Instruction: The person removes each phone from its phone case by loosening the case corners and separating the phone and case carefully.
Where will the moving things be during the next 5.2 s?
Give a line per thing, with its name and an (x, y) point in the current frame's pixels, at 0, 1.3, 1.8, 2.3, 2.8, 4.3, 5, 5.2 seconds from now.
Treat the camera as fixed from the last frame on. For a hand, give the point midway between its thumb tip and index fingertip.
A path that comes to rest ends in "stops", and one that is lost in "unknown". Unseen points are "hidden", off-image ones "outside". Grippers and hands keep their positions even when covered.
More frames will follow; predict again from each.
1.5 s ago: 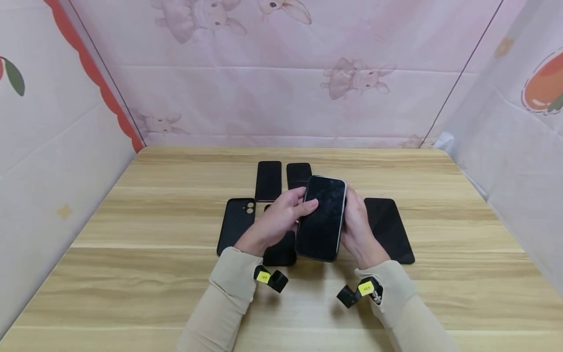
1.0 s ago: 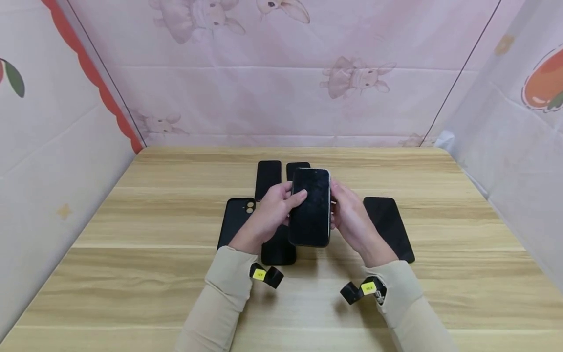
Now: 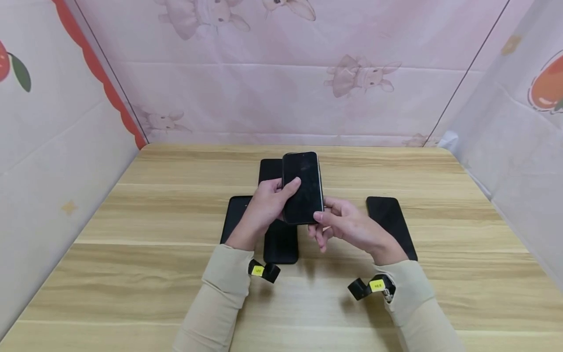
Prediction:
silver-edged smartphone: (303, 188) (302, 182) (301, 182) (303, 181) (306, 181) (316, 194) (321, 193) (321, 194)
black dual-camera phone case: (303, 190) (306, 185) (304, 185) (305, 184) (307, 183) (317, 196) (321, 196) (322, 197)
right hand: (307, 217) (304, 209) (306, 207) (307, 203) (313, 197) (322, 197) (330, 193) (330, 194)

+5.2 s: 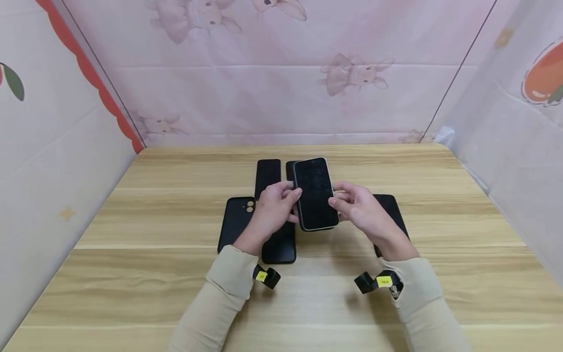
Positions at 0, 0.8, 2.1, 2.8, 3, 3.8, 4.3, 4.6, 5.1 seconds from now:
silver-edged smartphone: (316, 194) (349, 180) (340, 179) (341, 173) stops
black dual-camera phone case: (314, 197) (318, 211) (319, 232) (308, 250) stops
large black smartphone: (389, 221) (389, 221) (389, 221) (389, 221) (389, 221) (389, 221) (391, 225) (386, 222) (361, 216)
large black phone case: (389, 223) (389, 223) (389, 223) (389, 223) (389, 223) (389, 223) (389, 226) (385, 224) (361, 217)
left hand: (298, 188) (298, 199) (307, 223) (310, 212) (324, 209) (368, 218) (376, 219) (368, 215) (344, 204)
right hand: (325, 193) (349, 182) (344, 179) (360, 175) (377, 181) (387, 215) (379, 214) (375, 210) (357, 197)

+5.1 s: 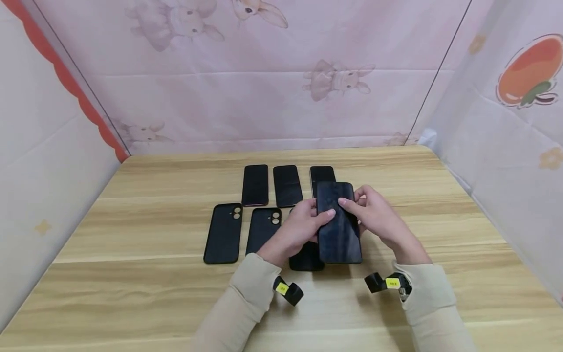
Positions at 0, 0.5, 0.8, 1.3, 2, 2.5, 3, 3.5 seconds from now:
large black smartphone: (338, 222) (323, 227) (324, 229) (321, 228) (316, 225) (313, 226) (316, 226) (299, 207)
large black phone case: (338, 224) (323, 229) (324, 231) (321, 230) (316, 227) (313, 228) (316, 228) (300, 209)
left hand: (329, 208) (317, 215) (319, 216) (315, 214) (312, 210) (308, 210) (310, 207) (292, 194)
right hand: (343, 201) (336, 193) (339, 193) (341, 190) (341, 192) (334, 193) (338, 195) (310, 202)

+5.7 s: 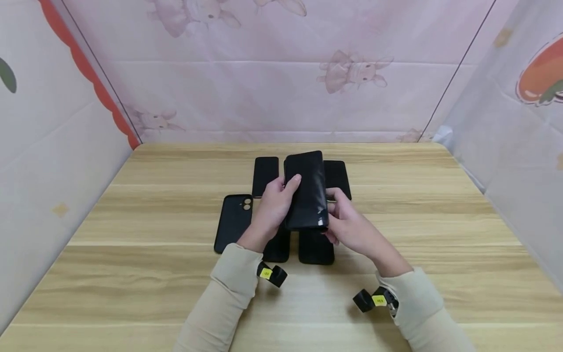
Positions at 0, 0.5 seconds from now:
right hand: (312, 202) (324, 198)

